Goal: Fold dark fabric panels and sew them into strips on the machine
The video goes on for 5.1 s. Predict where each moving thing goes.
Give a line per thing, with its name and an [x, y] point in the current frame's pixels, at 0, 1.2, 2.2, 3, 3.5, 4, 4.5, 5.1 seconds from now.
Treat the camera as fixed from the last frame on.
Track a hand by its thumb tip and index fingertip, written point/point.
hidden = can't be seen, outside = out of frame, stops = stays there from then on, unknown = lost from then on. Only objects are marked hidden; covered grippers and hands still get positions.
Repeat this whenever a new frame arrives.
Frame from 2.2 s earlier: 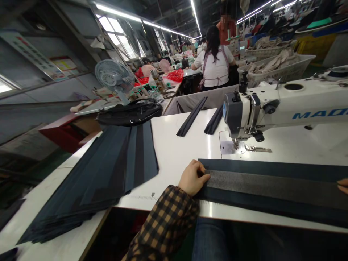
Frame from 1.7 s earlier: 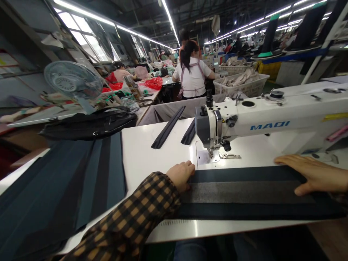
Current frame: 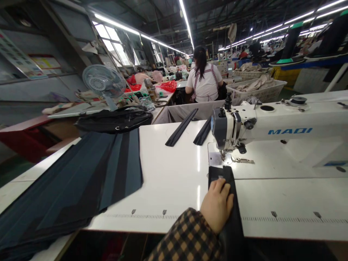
dark fabric panel: [231, 221] [240, 201] [240, 200] [231, 219] [231, 222] [234, 219] [235, 216] [235, 215]
left hand: [230, 195]/[232, 186] [234, 202]/[237, 181] [233, 201]/[237, 182] [215, 190]/[216, 186] [216, 186]/[216, 187] [219, 191]/[219, 177] [221, 188]/[222, 173] [221, 191]/[223, 175]

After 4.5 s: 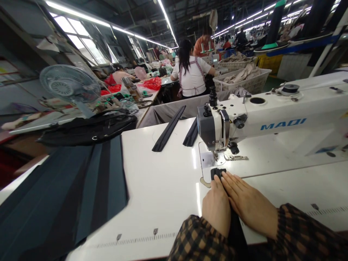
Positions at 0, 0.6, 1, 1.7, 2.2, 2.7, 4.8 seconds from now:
dark fabric panel: [235, 226] [235, 224] [236, 226] [232, 208] [232, 204] [235, 206] [247, 233]
left hand: [217, 195]/[216, 177] [217, 198]/[217, 179] [219, 193]/[218, 176] [220, 183]/[217, 166] [220, 177]/[216, 162] [220, 181]/[221, 171] [231, 200]/[224, 185]
right hand: [230, 197]/[220, 180] [229, 198]/[220, 180] [233, 196]/[219, 180] [227, 183]/[217, 169] [227, 178]/[216, 165] [227, 182]/[218, 168] [277, 255]/[265, 251]

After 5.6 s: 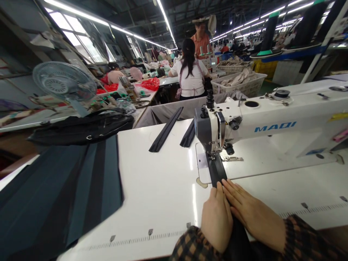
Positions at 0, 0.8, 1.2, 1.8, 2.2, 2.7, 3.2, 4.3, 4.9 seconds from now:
dark fabric panel: [236, 226] [223, 211] [223, 207] [221, 205] [225, 206] [221, 201] [219, 195] [214, 160] [213, 161]
left hand: [222, 197]/[223, 183] [218, 191]/[220, 175] [216, 186]/[220, 172] [213, 178]/[217, 166] [216, 204]/[219, 189] [213, 182]/[216, 182] [215, 181]/[216, 168] [213, 185]/[217, 169] [215, 191]/[218, 174]
right hand: [231, 208]/[220, 189] [224, 197]/[219, 178] [222, 191]/[217, 174] [223, 184]/[215, 169] [222, 186]/[216, 171] [223, 188]/[217, 172] [224, 187]/[216, 172] [225, 184]/[215, 168] [232, 192]/[220, 180]

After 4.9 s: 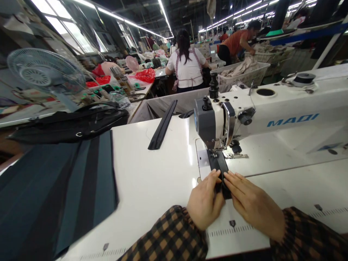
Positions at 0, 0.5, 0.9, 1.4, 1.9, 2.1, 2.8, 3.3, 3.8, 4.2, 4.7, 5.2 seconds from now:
dark fabric panel: [216, 159] [223, 158] [219, 161] [216, 161] [213, 155] [211, 155] [202, 150] [206, 149] [188, 108] [176, 120] [160, 143] [160, 143]
left hand: [219, 193]/[222, 175] [222, 196]/[228, 189] [224, 200]/[227, 196] [226, 203]/[229, 200] [225, 188]/[224, 172] [221, 184]/[224, 176] [211, 168]/[219, 163] [210, 167]/[217, 163] [206, 164]/[215, 158] [206, 168]/[209, 161] [198, 165]/[194, 156] [87, 241]/[95, 232]
right hand: [237, 195]/[223, 180] [237, 200]/[226, 186] [239, 200]/[228, 194] [236, 201]/[226, 193] [235, 200]/[226, 196] [232, 189]/[224, 187] [230, 170]/[219, 166] [229, 167]/[219, 163] [230, 163]/[223, 162] [232, 173]/[225, 169] [234, 189]/[226, 182] unknown

